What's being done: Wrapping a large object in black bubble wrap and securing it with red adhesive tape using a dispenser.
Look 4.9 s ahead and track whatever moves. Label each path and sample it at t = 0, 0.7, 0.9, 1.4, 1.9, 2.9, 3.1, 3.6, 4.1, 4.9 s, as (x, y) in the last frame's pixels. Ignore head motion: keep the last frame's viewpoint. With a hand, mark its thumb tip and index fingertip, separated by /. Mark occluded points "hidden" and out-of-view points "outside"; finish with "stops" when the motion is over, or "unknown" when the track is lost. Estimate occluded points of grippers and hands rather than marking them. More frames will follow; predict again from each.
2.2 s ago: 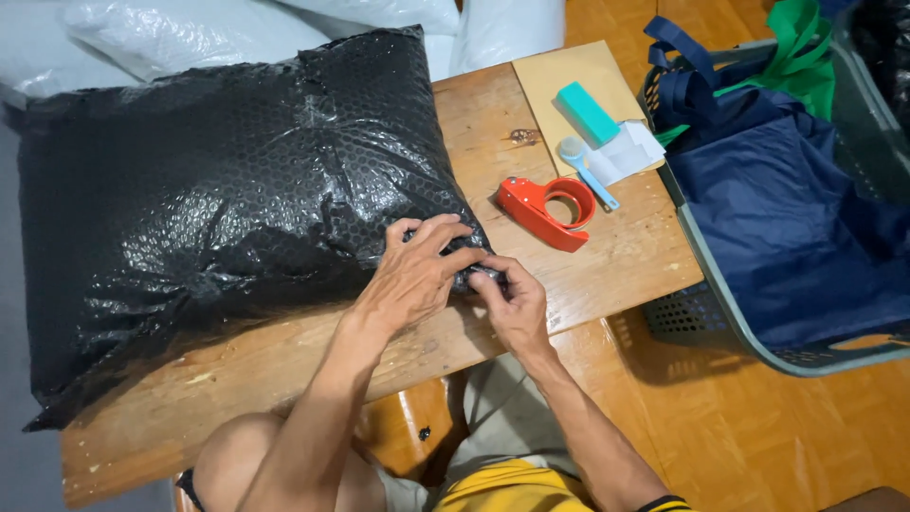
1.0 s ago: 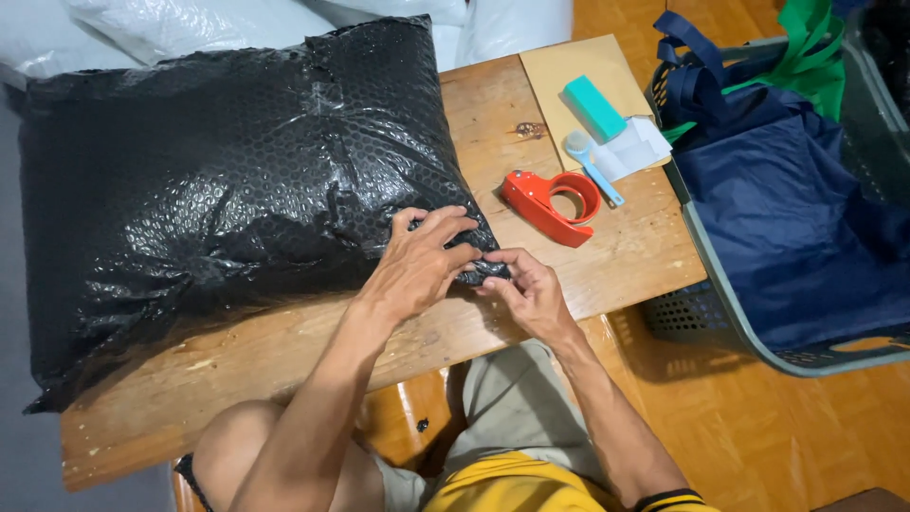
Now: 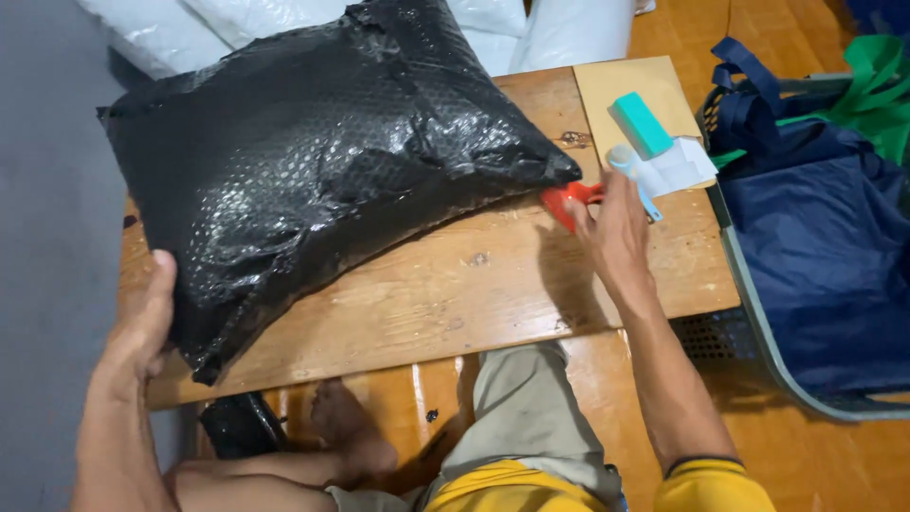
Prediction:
black bubble-wrapped package: (320, 159) (324, 164) (311, 174) (315, 171) (341, 186) stops
red tape dispenser: (572, 203) (589, 233) (592, 234) (589, 235) (534, 309) (469, 394) (467, 398) (474, 402) (474, 407) (478, 400)
left hand: (158, 258)/(166, 278) (310, 326)/(242, 315) (287, 346)/(229, 345) (288, 349)/(284, 350) (351, 378)/(351, 372) (432, 360)/(424, 335) (432, 360)/(419, 334) (433, 365)/(417, 333) (435, 365)/(419, 333) (420, 360)/(420, 329)
right hand: (573, 205)/(600, 178) (577, 266)/(599, 250) (582, 263)/(602, 251) (574, 260)/(599, 254) (540, 337)/(535, 315) (468, 441)/(480, 414) (468, 440)/(471, 415) (475, 443)/(472, 417) (477, 450)/(484, 428) (477, 443)/(481, 422)

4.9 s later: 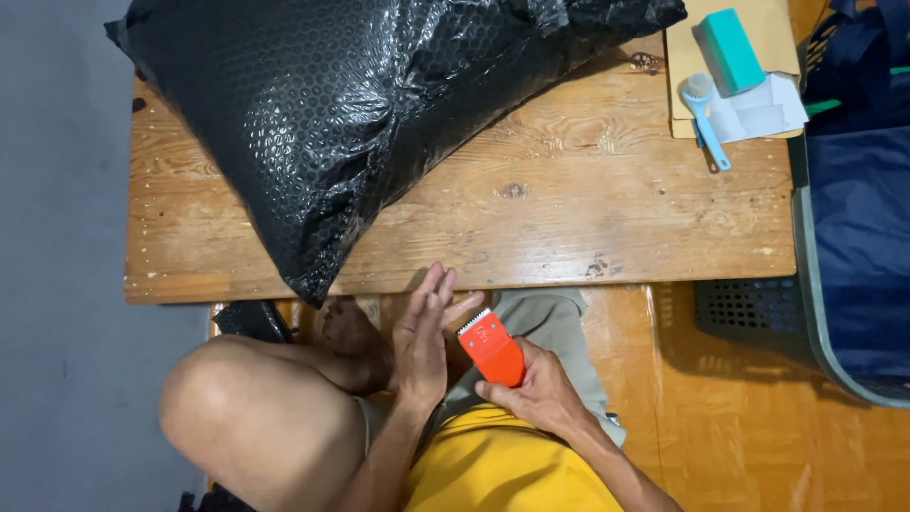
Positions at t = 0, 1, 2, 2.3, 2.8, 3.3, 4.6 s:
red tape dispenser: (492, 348) (636, 231) (647, 192) stops
piece of clear tape: (458, 299) (461, 301) (495, 285) (494, 294) (500, 311) (499, 313) (500, 318)
left hand: (437, 301)/(439, 267) (461, 318)/(437, 262) (467, 371)/(474, 266) (478, 384)/(474, 273) (483, 385)/(467, 272) (514, 400)/(477, 288) (414, 292)/(364, 270)
right hand: (485, 390)/(492, 370) (605, 248)/(658, 241) (519, 295)/(513, 279) (513, 300)/(508, 283) (510, 303)/(508, 288) (510, 313)/(510, 297) (499, 329)/(524, 291)

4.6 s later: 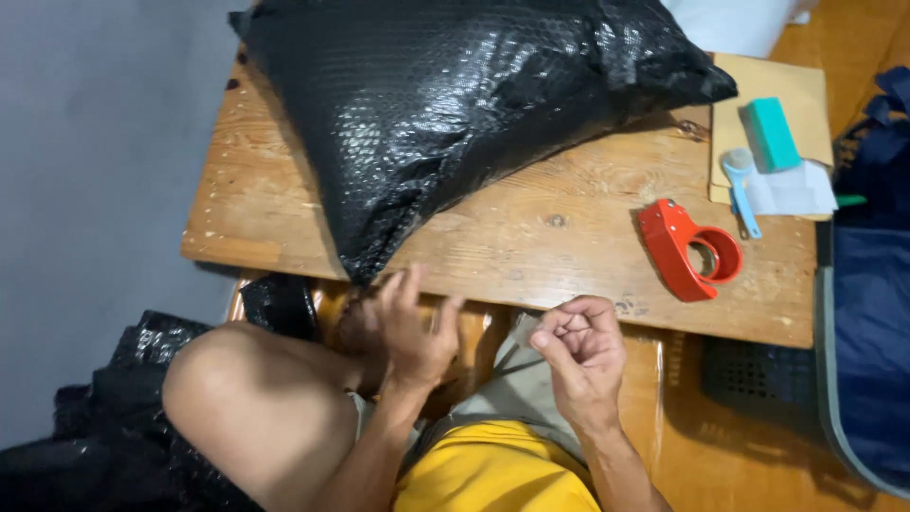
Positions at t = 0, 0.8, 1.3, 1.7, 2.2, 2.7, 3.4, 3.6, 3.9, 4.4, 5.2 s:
black bubble-wrapped package: (448, 97) (447, 80) (422, 71) (430, 80) (442, 74) (438, 68) (440, 65) (441, 60) (437, 68) (430, 66) (441, 69)
piece of clear tape: (542, 331) (380, 293) (318, 259) (349, 285) (365, 270) (339, 270) (331, 253) (329, 252) (325, 261) (322, 258) (330, 251)
left hand: (458, 297)/(419, 267) (336, 271)/(319, 278) (320, 281)/(329, 275) (328, 278)/(302, 252) (336, 266)/(319, 255) (334, 263)/(315, 262) (333, 266)/(320, 272) (334, 266)/(322, 272) (328, 273)/(327, 278) (330, 278)/(323, 257) (325, 253)/(329, 256)
right hand: (539, 342)/(568, 309) (390, 298)/(379, 235) (327, 261)/(313, 202) (375, 300)/(363, 256) (386, 269)/(383, 260) (342, 269)/(312, 224) (341, 254)/(323, 221) (338, 255)/(318, 222) (317, 257)/(336, 246) (319, 264)/(312, 246) (331, 249)/(320, 238)

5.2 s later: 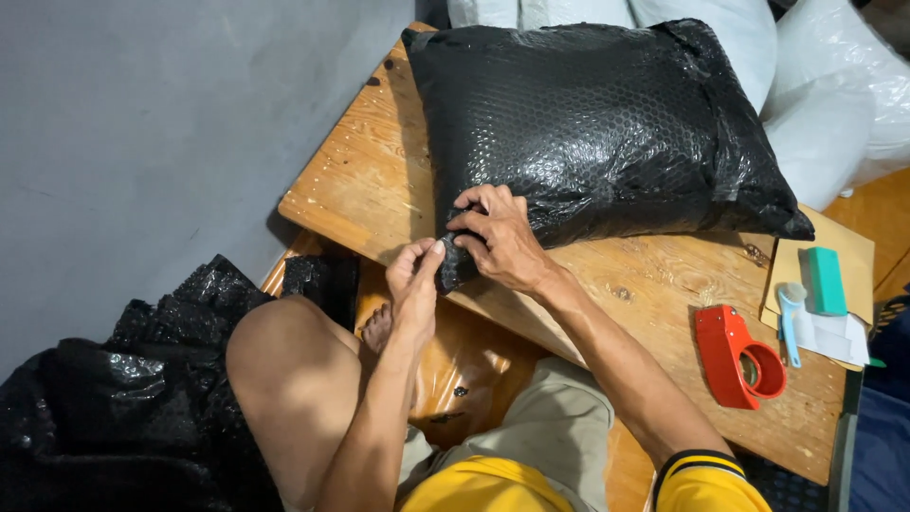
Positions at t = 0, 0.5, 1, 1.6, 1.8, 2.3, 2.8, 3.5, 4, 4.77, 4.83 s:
black bubble-wrapped package: (591, 139) (591, 143) (593, 143) (593, 138) (594, 137) (596, 138) (603, 147) (618, 209) (625, 196) (631, 224) (631, 226)
red tape dispenser: (735, 358) (735, 358) (735, 358) (735, 358) (735, 358) (735, 358) (735, 358) (735, 358) (785, 388) (822, 448) (822, 448)
left hand: (439, 245)/(438, 248) (438, 248)/(421, 250) (438, 250)/(421, 243) (438, 253)/(440, 231) (445, 262)/(441, 233) (454, 257)/(445, 238) (452, 257)/(451, 243) (594, 460)/(604, 382) (469, 171)/(444, 126) (547, 173)/(500, 160) (563, 176)/(516, 161)
right hand: (455, 243)/(452, 230) (445, 244)/(455, 228) (444, 227)/(459, 223) (453, 248)/(458, 227) (459, 258)/(458, 227) (466, 251)/(462, 233) (473, 265)/(480, 238) (670, 348)/(662, 334) (744, 405)/(775, 399) (749, 350)/(691, 328) (759, 349)/(683, 324)

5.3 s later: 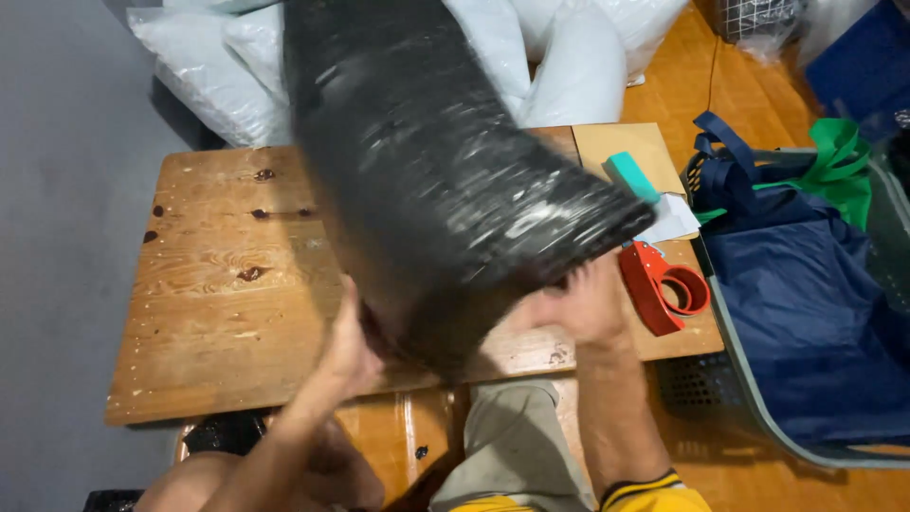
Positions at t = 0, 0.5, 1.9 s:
black bubble-wrapped package: (434, 178) (346, 269) (364, 271)
right hand: (511, 274)/(517, 192) (427, 440)/(381, 428) (438, 145)/(461, 136)

